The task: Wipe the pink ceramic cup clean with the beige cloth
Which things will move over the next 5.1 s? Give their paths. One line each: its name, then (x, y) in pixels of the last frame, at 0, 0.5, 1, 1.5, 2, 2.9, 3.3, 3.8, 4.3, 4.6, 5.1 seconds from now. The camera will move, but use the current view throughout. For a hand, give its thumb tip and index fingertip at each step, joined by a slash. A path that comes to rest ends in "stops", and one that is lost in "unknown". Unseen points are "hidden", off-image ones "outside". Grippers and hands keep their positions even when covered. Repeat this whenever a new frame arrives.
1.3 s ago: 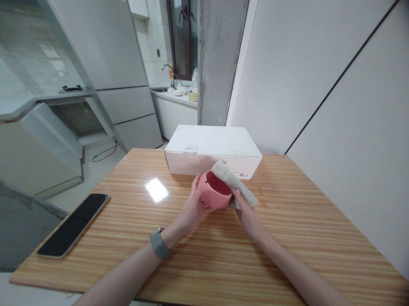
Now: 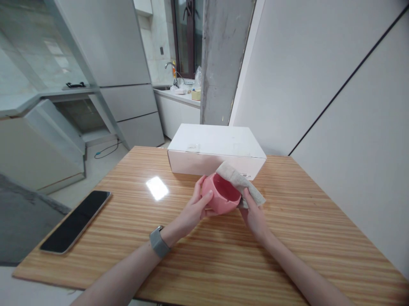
pink ceramic cup: (221, 195) (224, 205) (222, 194) (222, 204) (211, 188) (217, 194) (220, 195) (220, 200) (214, 191) (218, 193) (220, 200)
left hand: (213, 190)/(205, 173) (225, 222)/(221, 185) (213, 189)/(206, 173) (225, 223)/(219, 185) (219, 201)/(198, 168) (223, 210)/(211, 176) (215, 196)/(208, 177) (222, 213)/(217, 181) (223, 205)/(203, 172) (217, 198)/(206, 173) (227, 217)/(213, 177)

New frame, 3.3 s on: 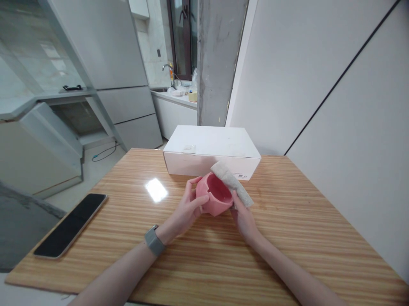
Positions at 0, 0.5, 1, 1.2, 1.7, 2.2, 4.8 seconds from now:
beige cloth: (232, 183) (229, 181) (228, 185) (231, 183) (228, 182) (236, 184) (241, 188)
left hand: (210, 196)/(204, 178) (217, 213)/(213, 181) (218, 205)/(199, 172) (212, 198)/(202, 173) (222, 217)/(208, 178) (205, 189)/(205, 180) (204, 186)/(203, 177)
right hand: (232, 190)/(226, 184) (233, 189)/(226, 182) (226, 197)/(225, 187) (232, 190)/(227, 183) (233, 190)/(226, 183) (243, 183)/(236, 179) (243, 183)/(234, 179)

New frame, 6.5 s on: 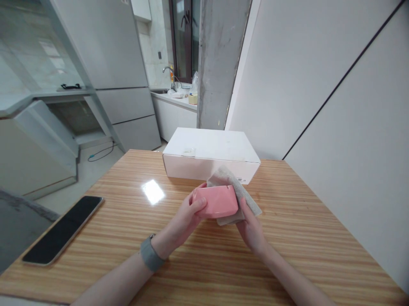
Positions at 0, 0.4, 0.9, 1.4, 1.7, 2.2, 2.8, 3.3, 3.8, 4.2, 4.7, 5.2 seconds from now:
pink ceramic cup: (216, 201) (210, 201) (223, 198) (216, 200) (212, 199) (221, 202) (213, 201) (220, 196) (219, 202) (211, 201) (225, 200) (216, 203)
beige cloth: (237, 193) (232, 196) (243, 189) (238, 193) (235, 193) (238, 187) (236, 192) (240, 191) (239, 192) (233, 195) (243, 186) (237, 192)
left hand: (205, 198)/(210, 184) (213, 203)/(199, 178) (210, 197)/(211, 184) (210, 201)/(210, 182) (215, 204)/(199, 178) (210, 204)/(208, 181) (210, 204)/(205, 183) (205, 190)/(213, 187) (207, 202)/(216, 191) (216, 206)/(201, 183) (211, 201)/(213, 185) (207, 202)/(212, 190)
right hand: (241, 196)/(227, 187) (230, 207)/(231, 182) (248, 186)/(235, 182) (241, 192)/(227, 185) (236, 198)/(229, 184) (243, 190)/(227, 186) (237, 200)/(233, 182) (241, 191)/(232, 182) (241, 192)/(226, 186) (230, 205)/(230, 183) (250, 184)/(236, 182) (240, 194)/(229, 184)

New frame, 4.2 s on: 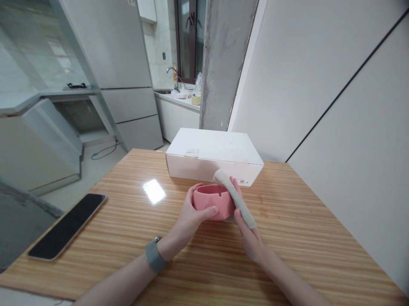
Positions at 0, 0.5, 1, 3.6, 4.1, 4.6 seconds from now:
pink ceramic cup: (213, 202) (227, 202) (218, 205) (212, 205) (225, 203) (220, 209)
beige cloth: (235, 197) (246, 188) (239, 194) (232, 199) (246, 193) (240, 194)
left hand: (218, 208)/(203, 184) (213, 202)/(216, 186) (210, 203)/(214, 192) (215, 201)/(203, 185) (214, 203)/(211, 187) (219, 212)/(213, 186)
right hand: (233, 207)/(232, 184) (253, 186)/(239, 184) (243, 196)/(232, 186) (229, 212)/(229, 186) (253, 188)/(243, 185) (244, 196)/(234, 184)

